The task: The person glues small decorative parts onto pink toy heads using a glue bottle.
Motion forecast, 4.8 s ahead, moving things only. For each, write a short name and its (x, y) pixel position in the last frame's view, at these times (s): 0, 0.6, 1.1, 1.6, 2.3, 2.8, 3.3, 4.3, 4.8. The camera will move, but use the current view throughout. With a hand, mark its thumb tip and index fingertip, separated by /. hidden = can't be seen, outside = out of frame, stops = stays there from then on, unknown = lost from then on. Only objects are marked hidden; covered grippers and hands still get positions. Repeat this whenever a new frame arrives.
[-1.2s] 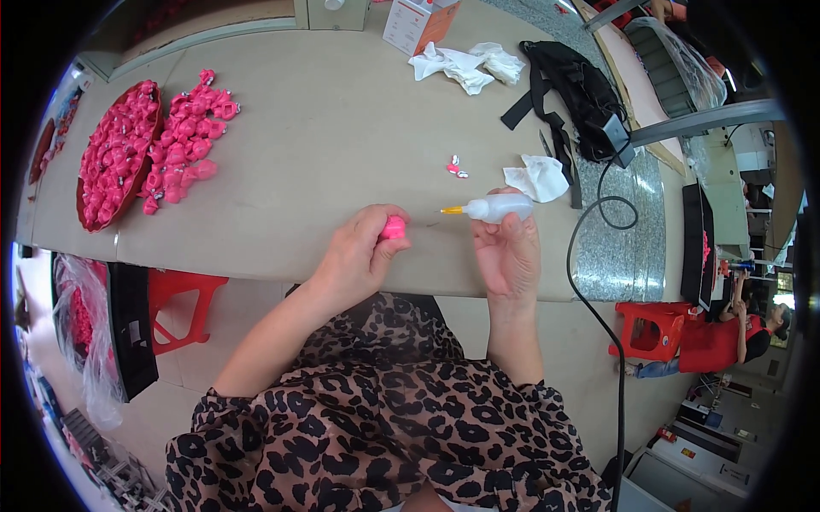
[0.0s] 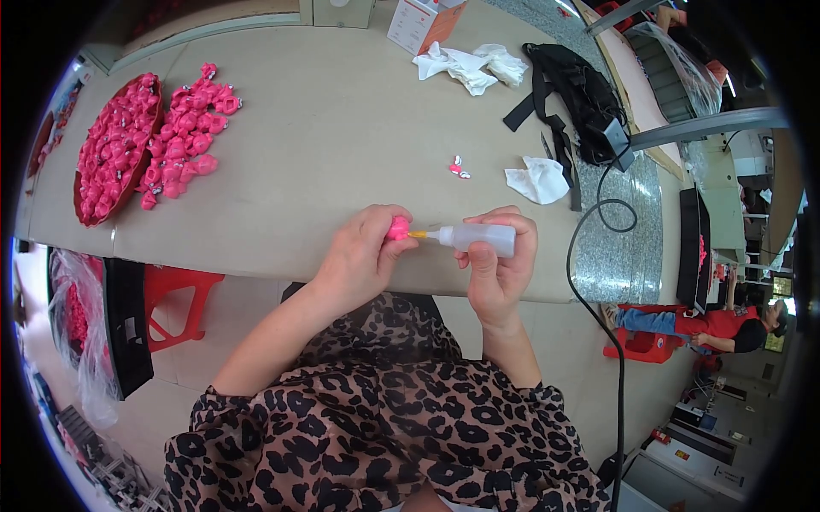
translucent glue bottle with yellow nozzle: (477, 238) (455, 268) (458, 267) (479, 261) (476, 259) (475, 259) (476, 261) (486, 227) (490, 224)
right hand: (478, 247)/(490, 221) (426, 282)/(463, 255) (427, 281)/(466, 251) (456, 275)/(494, 244) (455, 272)/(488, 241) (451, 274)/(486, 243) (456, 271)/(491, 246) (507, 220)/(492, 224) (499, 214)/(497, 219)

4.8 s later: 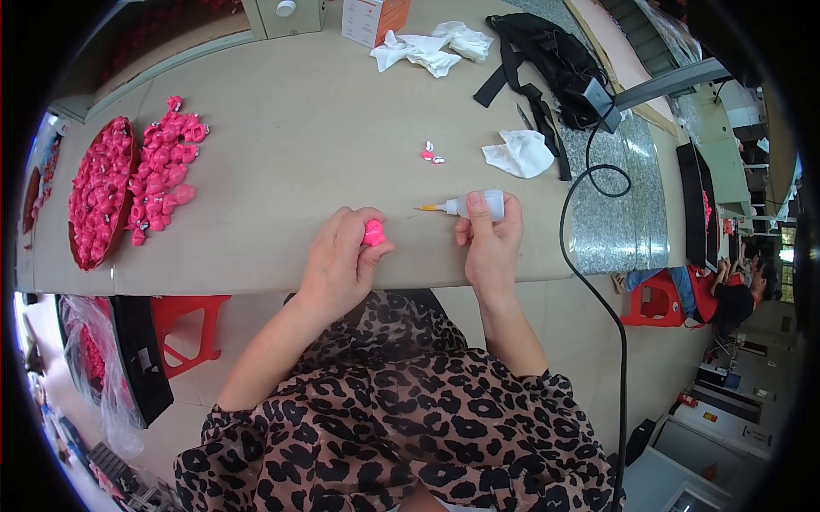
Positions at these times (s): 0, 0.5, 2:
pink toy head: (373, 233) (375, 233) (342, 191)
translucent glue bottle with yellow nozzle: (473, 206) (476, 207) (394, 206)
left hand: (390, 244)/(379, 221) (388, 241)/(381, 222) (405, 214)/(414, 198)
right hand: (479, 195)/(480, 200) (479, 199)/(484, 201) (456, 186)/(445, 185)

